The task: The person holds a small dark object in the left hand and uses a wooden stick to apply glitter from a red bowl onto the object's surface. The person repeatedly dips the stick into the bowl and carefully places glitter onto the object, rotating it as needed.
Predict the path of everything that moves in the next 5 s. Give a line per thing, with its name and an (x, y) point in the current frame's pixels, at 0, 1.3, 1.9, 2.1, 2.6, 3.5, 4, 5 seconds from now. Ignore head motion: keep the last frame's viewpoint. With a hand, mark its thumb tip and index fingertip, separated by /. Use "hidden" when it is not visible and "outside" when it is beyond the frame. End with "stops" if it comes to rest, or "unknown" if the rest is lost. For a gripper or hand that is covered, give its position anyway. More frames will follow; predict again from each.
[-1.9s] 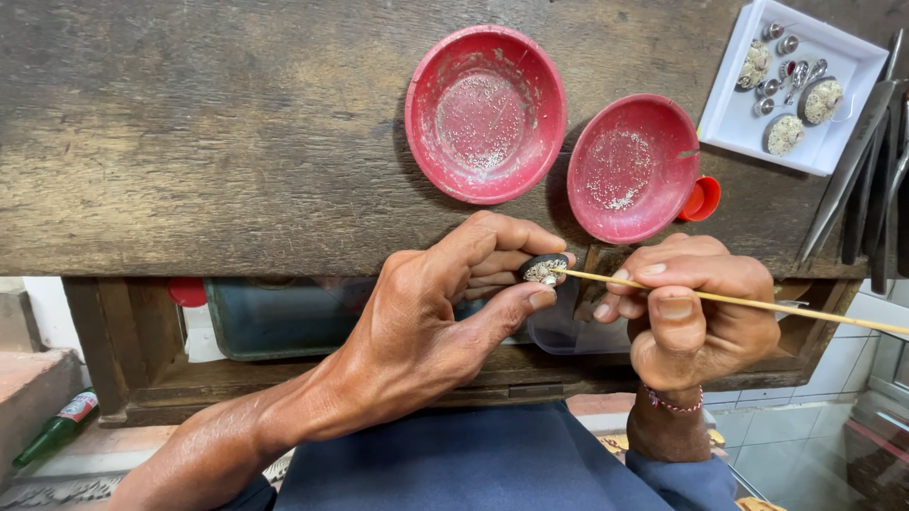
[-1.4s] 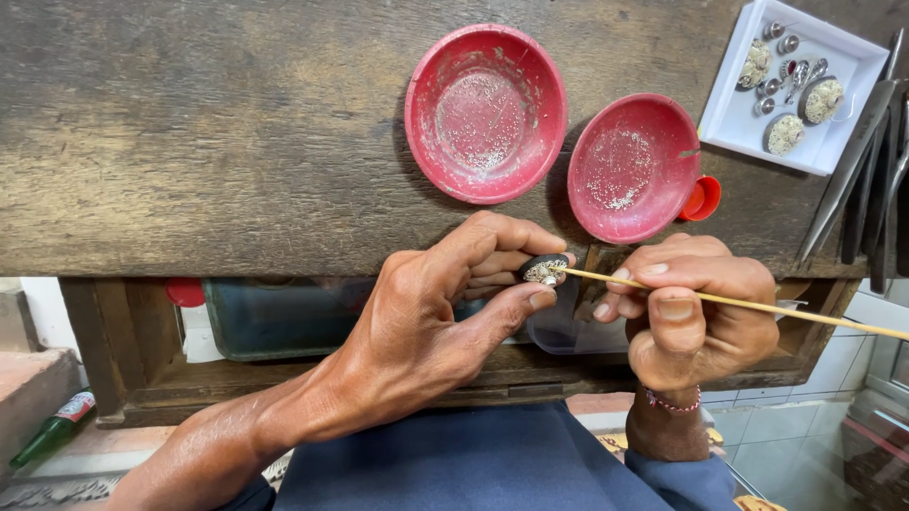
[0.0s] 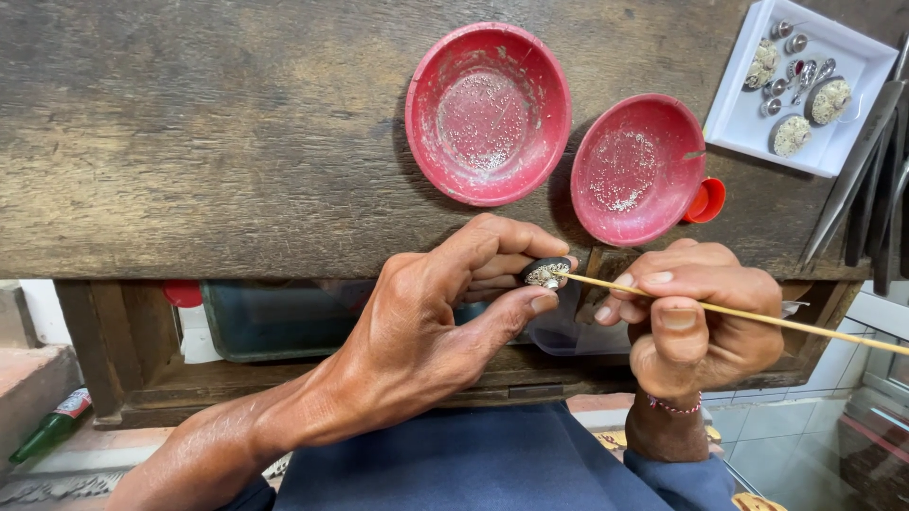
long thin wooden stick: (734, 311) (735, 311) (739, 313) (743, 312) (784, 305) (872, 297) (872, 294) (841, 288)
right hand: (677, 292)/(665, 282) (679, 289)/(667, 283) (679, 293)/(666, 282) (694, 291)/(680, 281) (779, 288)/(764, 278) (818, 233)/(803, 234) (802, 230)/(783, 234) (827, 246)/(808, 253)

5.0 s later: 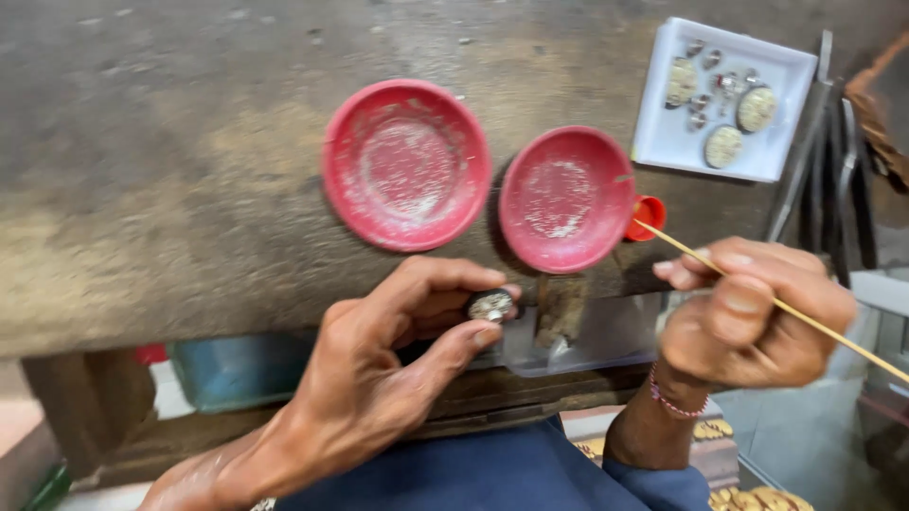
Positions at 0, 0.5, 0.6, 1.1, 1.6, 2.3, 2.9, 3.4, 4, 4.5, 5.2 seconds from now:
long thin wooden stick: (773, 299) (688, 376) (688, 378) (684, 379) (686, 389) (727, 388) (743, 304) (739, 302) (739, 301) (739, 298) (745, 289)
right hand: (754, 259)/(742, 265) (617, 345)/(615, 325) (614, 348)/(610, 326) (602, 340)/(591, 323) (599, 345)/(589, 330) (643, 349)/(621, 327) (675, 260)/(671, 260) (668, 262)/(667, 259) (667, 263)/(664, 260) (667, 258)/(666, 255) (688, 249)/(678, 245)

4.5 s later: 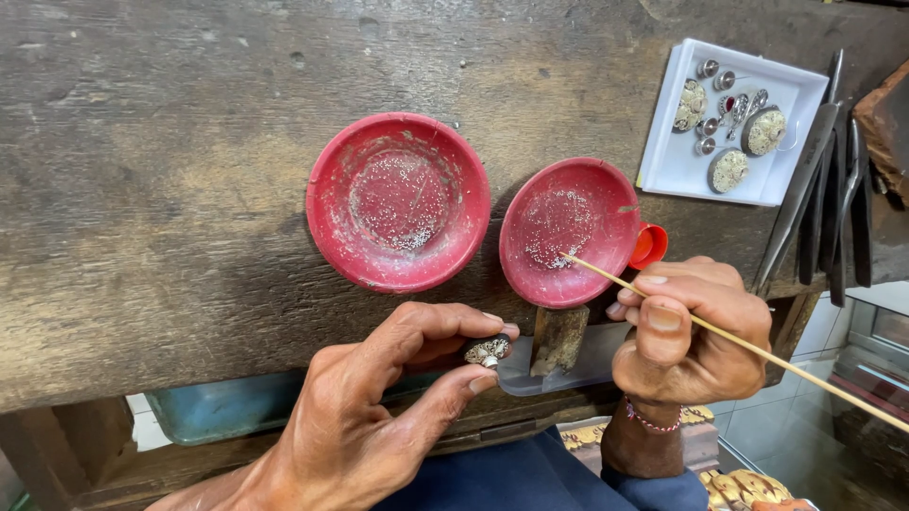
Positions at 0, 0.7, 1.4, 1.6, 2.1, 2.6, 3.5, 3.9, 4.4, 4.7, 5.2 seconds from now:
small dark oval ornament with silver filigree: (486, 351) (487, 348) (488, 349) (488, 348) (489, 349) (489, 350) (485, 347) (472, 359) stops
long thin wooden stick: (739, 341) (746, 331) (749, 326) (750, 325) (754, 323) (754, 323) (759, 326) (698, 362) (684, 368) stops
left hand: (487, 380)/(494, 327) (487, 379)/(490, 327) (487, 377)/(492, 327) (487, 376)/(491, 326) (484, 377)/(492, 327) (488, 376)/(494, 330) (485, 381)/(487, 326) (480, 387)/(480, 336) stops
right hand: (666, 296)/(663, 288) (688, 288)/(676, 277) (688, 280)/(668, 271) (691, 277)/(673, 269) (694, 269)/(679, 266) (688, 272)/(673, 266) (696, 277)/(681, 267) (669, 355)/(644, 339) (624, 356)/(607, 341) stops

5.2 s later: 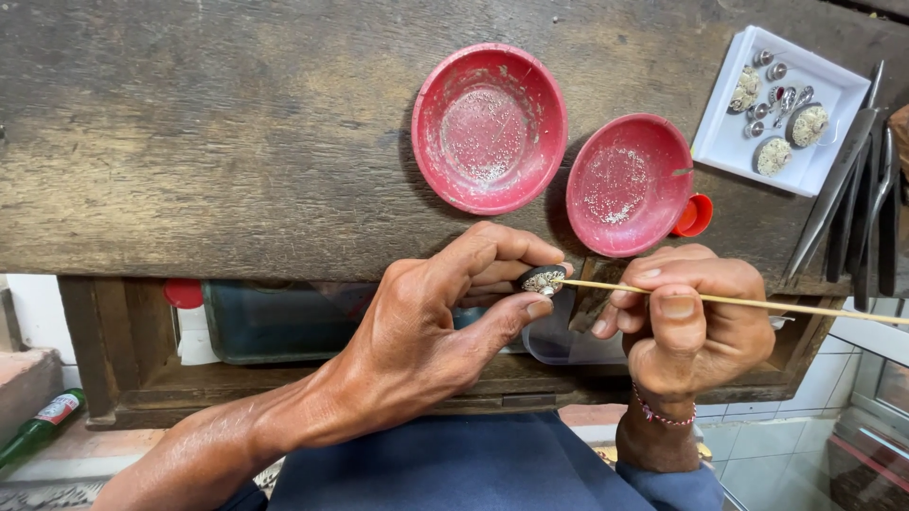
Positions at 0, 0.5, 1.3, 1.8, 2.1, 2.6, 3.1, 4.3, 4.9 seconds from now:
long thin wooden stick: (734, 301) (732, 301) (732, 301) (733, 304) (738, 303) (742, 305) (743, 304) (740, 295) (856, 318)
right hand: (677, 282)/(653, 279) (674, 282)/(652, 280) (671, 283)/(654, 280) (685, 287)/(659, 284) (687, 290)/(666, 282) (684, 292)/(667, 281) (680, 289)/(666, 279) (676, 273)/(656, 273) (808, 265)/(789, 256)

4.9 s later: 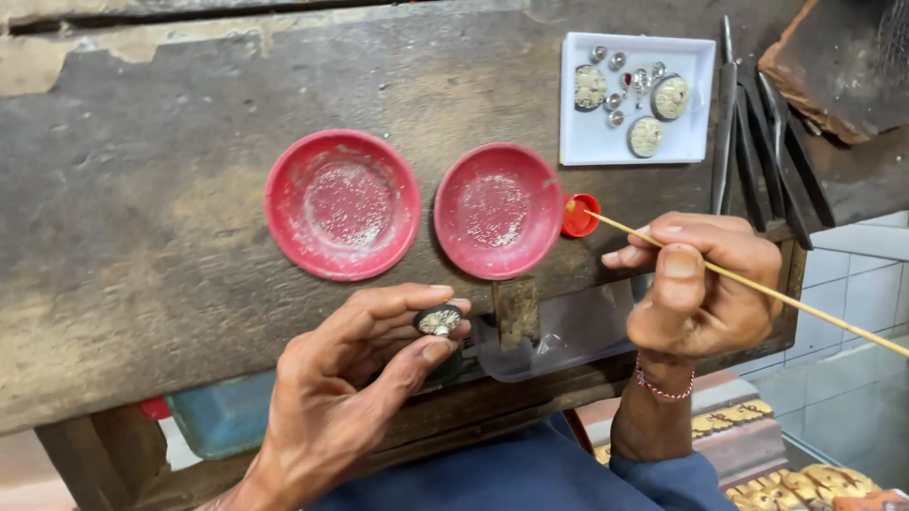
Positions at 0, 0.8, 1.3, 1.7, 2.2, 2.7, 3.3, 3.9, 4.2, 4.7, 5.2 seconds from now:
small dark oval ornament with silver filigree: (438, 319) (438, 317) (439, 316) (439, 317) (436, 316) (432, 324) (434, 327) (435, 330) (435, 330) (427, 329) (406, 326)
long thin wooden stick: (744, 281) (745, 282) (743, 274) (740, 268) (732, 262) (629, 322) (623, 320) (617, 298) (625, 295) (633, 305) (553, 281)
left hand: (442, 351)/(444, 299) (439, 349)/(440, 297) (444, 354)/(440, 295) (445, 354)/(438, 296) (441, 353)/(433, 299) (438, 352)/(442, 300) (441, 352)/(448, 300) (441, 352)/(452, 304) (441, 352)/(451, 305) (431, 350)/(441, 304) (410, 346)/(417, 301)
right hand: (685, 241)/(674, 233) (661, 229)/(653, 226) (662, 228)/(655, 225) (661, 224)/(654, 222) (687, 240)/(678, 236) (585, 314)/(573, 301) (562, 310)/(543, 307) (557, 293)/(537, 299) (567, 294)/(556, 292) (589, 284)/(581, 262) (502, 252)/(511, 245)

